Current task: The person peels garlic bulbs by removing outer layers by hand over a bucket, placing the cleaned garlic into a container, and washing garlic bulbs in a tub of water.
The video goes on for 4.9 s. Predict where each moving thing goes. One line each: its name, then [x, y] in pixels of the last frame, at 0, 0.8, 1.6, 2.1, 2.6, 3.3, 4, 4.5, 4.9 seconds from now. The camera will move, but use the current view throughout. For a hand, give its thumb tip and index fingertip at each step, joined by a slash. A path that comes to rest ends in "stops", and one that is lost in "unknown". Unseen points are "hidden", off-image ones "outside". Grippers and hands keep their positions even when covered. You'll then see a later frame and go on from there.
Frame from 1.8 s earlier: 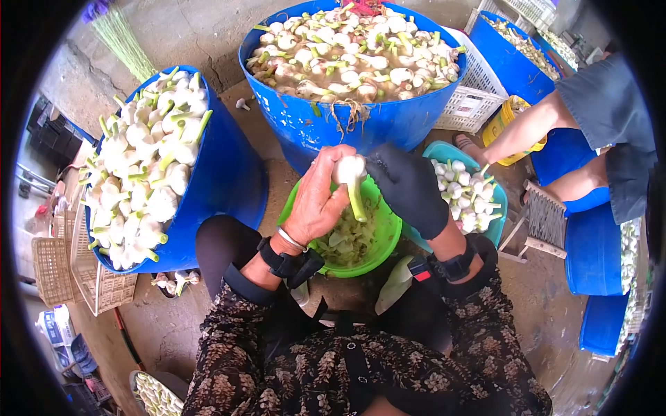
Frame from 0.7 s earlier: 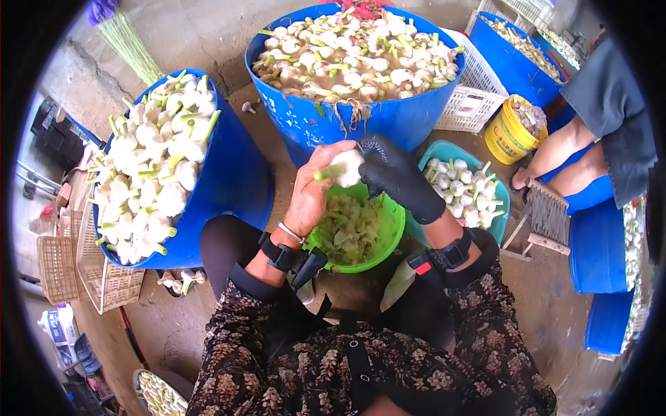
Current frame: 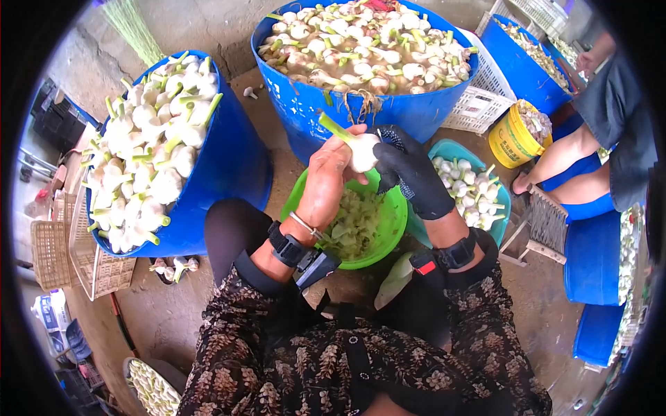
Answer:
white garlic bulb with long green stem: [359, 149] [366, 146] [362, 143] [361, 149] [372, 145] [388, 161] [351, 158] [355, 169] [356, 172]
left hand: [347, 144]/[365, 130] [358, 138]/[367, 129] [353, 140]/[362, 129] [358, 145]/[366, 133] [376, 170]/[392, 153] [388, 172]/[403, 163] [333, 145]/[360, 113] [356, 149]/[361, 134] [344, 153]/[358, 145]
right hand: [379, 144]/[371, 135] [374, 160]/[373, 133] [383, 159]/[379, 131] [388, 159]/[393, 146] [386, 155]/[388, 152] [404, 167]/[409, 162] [371, 191]/[363, 182] [370, 168]/[372, 154] [393, 170]/[387, 163]

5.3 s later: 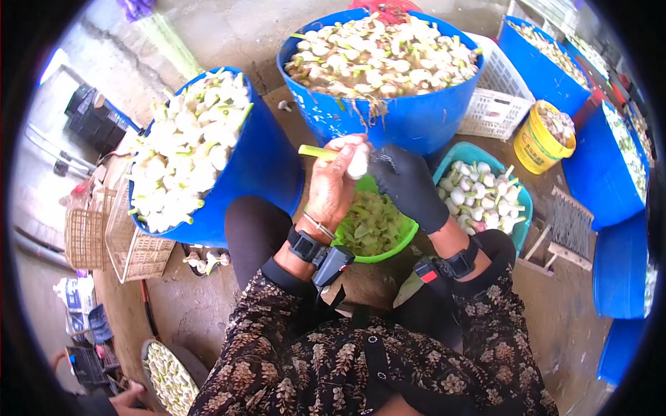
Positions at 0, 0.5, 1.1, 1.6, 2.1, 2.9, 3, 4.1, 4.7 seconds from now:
white garlic bulb with long green stem: [354, 160] [202, 111] hidden hidden hidden hidden hidden hidden hidden
red mesh bag: [386, 9] [386, 9] [386, 9] [386, 9] [386, 9] [386, 9] [386, 9] outside outside
left hand: [352, 145]/[360, 139] [214, 107]/[218, 99] [356, 134]/[359, 122] [326, 88]/[329, 83] [329, 7]/[333, 11] outside outside [335, 26]/[333, 31] [344, 17]/[348, 11]
right hand: [370, 164]/[381, 165] [368, 179]/[365, 174] [381, 144]/[376, 139] [416, 58]/[410, 56] [429, 77]/[430, 77] [428, 77]/[429, 76] [429, 81]/[428, 80] outside [427, 2]/[429, 2]

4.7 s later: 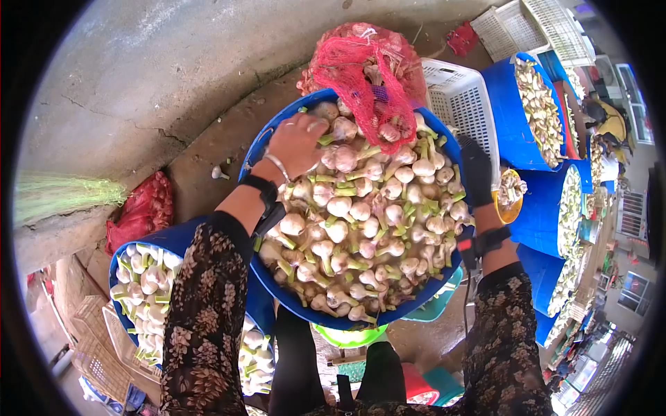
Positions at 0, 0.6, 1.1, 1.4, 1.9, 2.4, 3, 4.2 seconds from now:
red mesh bag: [363, 78] [379, 72] [383, 78] [373, 73] stops
left hand: [323, 151]/[326, 126] [384, 105]/[386, 83] [390, 85]/[380, 66] [350, 159]/[341, 132] [381, 259]/[369, 236] [323, 138]/[300, 116] [344, 229]/[326, 213] [339, 119]/[324, 101]
right hand: [460, 146]/[460, 134] [399, 133]/[406, 105] [364, 162]/[369, 145] [355, 238]/[358, 215] [411, 236]/[411, 195] [356, 129]/[367, 106] [343, 218]/[340, 194] [395, 149]/[410, 124]

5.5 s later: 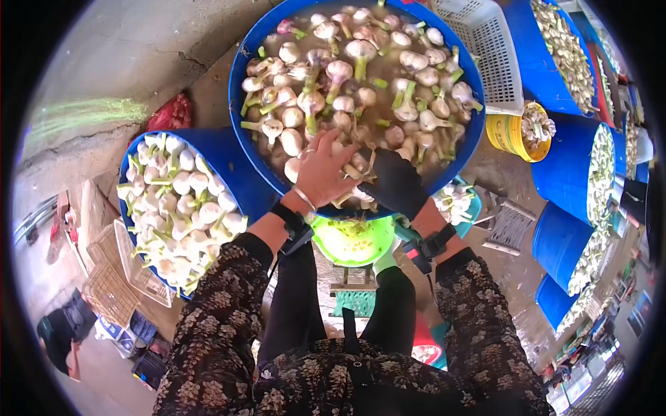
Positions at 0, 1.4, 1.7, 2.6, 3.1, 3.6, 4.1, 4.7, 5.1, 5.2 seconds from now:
small knife: hidden hidden hidden hidden hidden [376, 268] hidden hidden hidden [362, 245]
left hand: [355, 180]/[355, 145] [308, 235]/[307, 228] [313, 225]/[316, 219] [365, 288]/[349, 269] [362, 272]/[352, 270] [347, 287]/[350, 262] [336, 277]/[355, 269] [354, 289]/[355, 268] [349, 296]/[348, 280] [345, 288]/[346, 277]
right hand: [363, 184]/[367, 153] [386, 55]/[383, 44] [414, 164]/[408, 142] [369, 280]/[367, 267] [369, 276]/[367, 259] [370, 275]/[364, 264] [360, 263]/[354, 257] [369, 256]/[364, 250] [366, 240]/[364, 227] [360, 259]/[357, 242]

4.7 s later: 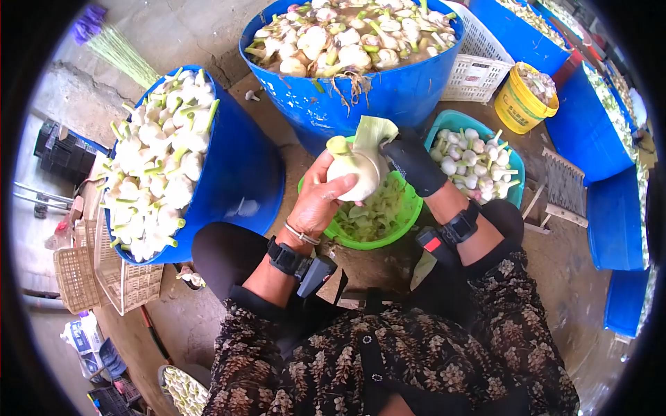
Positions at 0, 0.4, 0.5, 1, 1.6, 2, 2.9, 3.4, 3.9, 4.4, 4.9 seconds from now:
large garlic bulb with thick stem: [354, 174] [343, 185] [339, 182] [349, 147] [343, 158] [375, 165] [116, 89] hidden hidden hidden hidden
garlic bulb with brownish skin: hidden hidden hidden hidden hidden hidden hidden hidden hidden [381, 52] [330, 137]
left hand: [355, 179]/[354, 147] [347, 211]/[341, 159] [341, 205]/[338, 158] [348, 177]/[333, 147] [337, 177]/[338, 166] [346, 195]/[350, 181] [117, 105]/[125, 100] [321, 143]/[326, 135] [341, 127]/[347, 120] [318, 124]/[287, 97] [335, 155]/[329, 122]
right hand: [380, 146]/[371, 142] [380, 170]/[373, 153] [369, 170]/[361, 144] [355, 145]/[357, 129] [365, 157]/[371, 142] [371, 172]/[364, 160] [362, 189]/[351, 178] [363, 160]/[357, 150] [342, 64]/[336, 57] [385, 30]/[388, 25] [381, 135]/[365, 125]

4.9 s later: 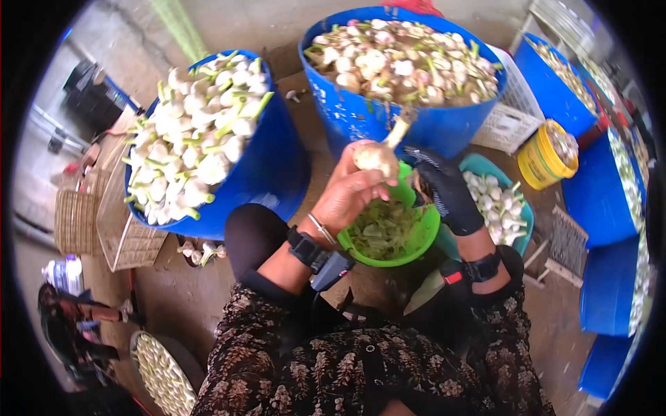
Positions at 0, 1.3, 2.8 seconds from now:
left hand: [380, 173]/[378, 143] [394, 188]/[368, 150] [377, 174]/[362, 159]
right hand: [420, 166]/[407, 154] [407, 160]/[403, 146] [398, 166]/[391, 151]

